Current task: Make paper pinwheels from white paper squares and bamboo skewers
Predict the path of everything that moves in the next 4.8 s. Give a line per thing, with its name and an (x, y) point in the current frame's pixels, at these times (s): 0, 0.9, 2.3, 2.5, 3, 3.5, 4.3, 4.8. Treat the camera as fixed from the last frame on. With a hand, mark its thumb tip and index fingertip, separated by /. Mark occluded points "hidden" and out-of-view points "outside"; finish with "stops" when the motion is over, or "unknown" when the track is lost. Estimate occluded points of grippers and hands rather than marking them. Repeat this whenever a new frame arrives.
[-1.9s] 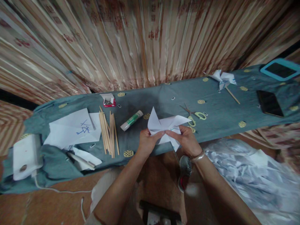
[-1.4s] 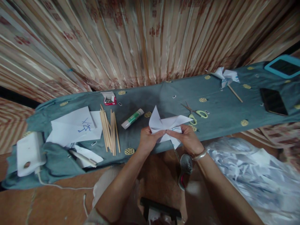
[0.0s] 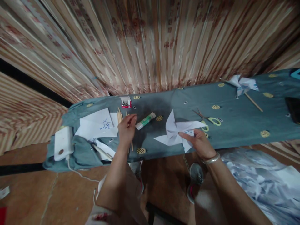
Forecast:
white paper pinwheel: (177, 133) (177, 133) (182, 141) (183, 141) (184, 143) (185, 141) (185, 138) (185, 137)
bamboo skewer: hidden hidden (184, 134) (186, 134) (186, 135) hidden hidden (169, 160)
left hand: (136, 117)/(137, 115) (131, 120)/(131, 118) (181, 142)/(174, 141) (182, 144)/(175, 140) (180, 143)/(176, 141) (181, 145)/(174, 141) (182, 144)/(179, 143) (180, 148)/(177, 144)
right hand: (179, 133)/(178, 132) (179, 135)/(177, 134) (191, 143)/(189, 136) (192, 141)/(189, 135) (192, 143)/(190, 137) (193, 141)/(190, 136) (190, 138)/(189, 139) (187, 136)/(185, 135)

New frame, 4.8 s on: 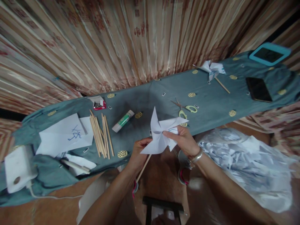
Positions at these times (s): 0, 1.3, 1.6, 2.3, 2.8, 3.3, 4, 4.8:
white paper pinwheel: (162, 133) (152, 130) (155, 124) (157, 121) (155, 121) (151, 118) stops
bamboo skewer: (147, 162) (136, 172) (131, 131) (124, 134) stops
left hand: (159, 145)/(157, 141) (148, 150)/(152, 145) (138, 128)/(142, 125) (158, 126)/(154, 122) (155, 124)/(152, 121) (149, 122)/(146, 118) (151, 124)/(149, 118) (150, 124)/(148, 120)
right hand: (163, 132)/(163, 131) (152, 132)/(153, 128) (157, 124)/(155, 120) (156, 122)/(159, 123) (155, 123)/(157, 123) (169, 113)/(174, 104) (154, 124)/(154, 124) (152, 127)/(153, 127)

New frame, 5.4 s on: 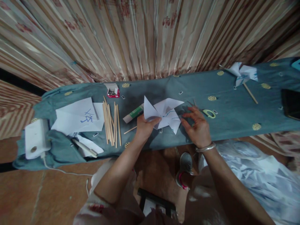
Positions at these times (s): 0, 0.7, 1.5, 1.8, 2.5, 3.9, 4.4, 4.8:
white paper pinwheel: (163, 114) (169, 118) (168, 119) (168, 119) (177, 121) stops
left hand: (161, 119)/(157, 114) (167, 123)/(163, 117) (166, 121)/(163, 118) (167, 120)/(162, 118) (163, 125)/(163, 119) (169, 125)/(165, 125) (171, 124)/(167, 118) (177, 129)/(172, 125)
right hand: (181, 119)/(181, 118) (176, 118)/(176, 123) (179, 116)/(175, 123) (178, 117)/(176, 123) (181, 123)/(180, 119) (175, 125)/(176, 122) (175, 124)/(178, 122) (176, 124)/(178, 123)

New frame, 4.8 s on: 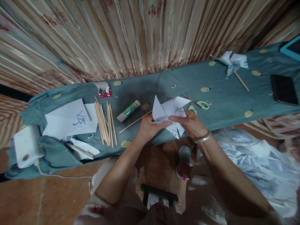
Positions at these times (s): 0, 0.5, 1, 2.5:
white paper pinwheel: (169, 115) (168, 116) (162, 113) (169, 118)
left hand: (171, 123)/(167, 120) (167, 120)/(163, 118) (160, 114)/(157, 112) (169, 118)/(165, 116)
right hand: (169, 118)/(172, 117) (168, 120)/(169, 118) (181, 108)/(181, 102) (175, 115)/(176, 113)

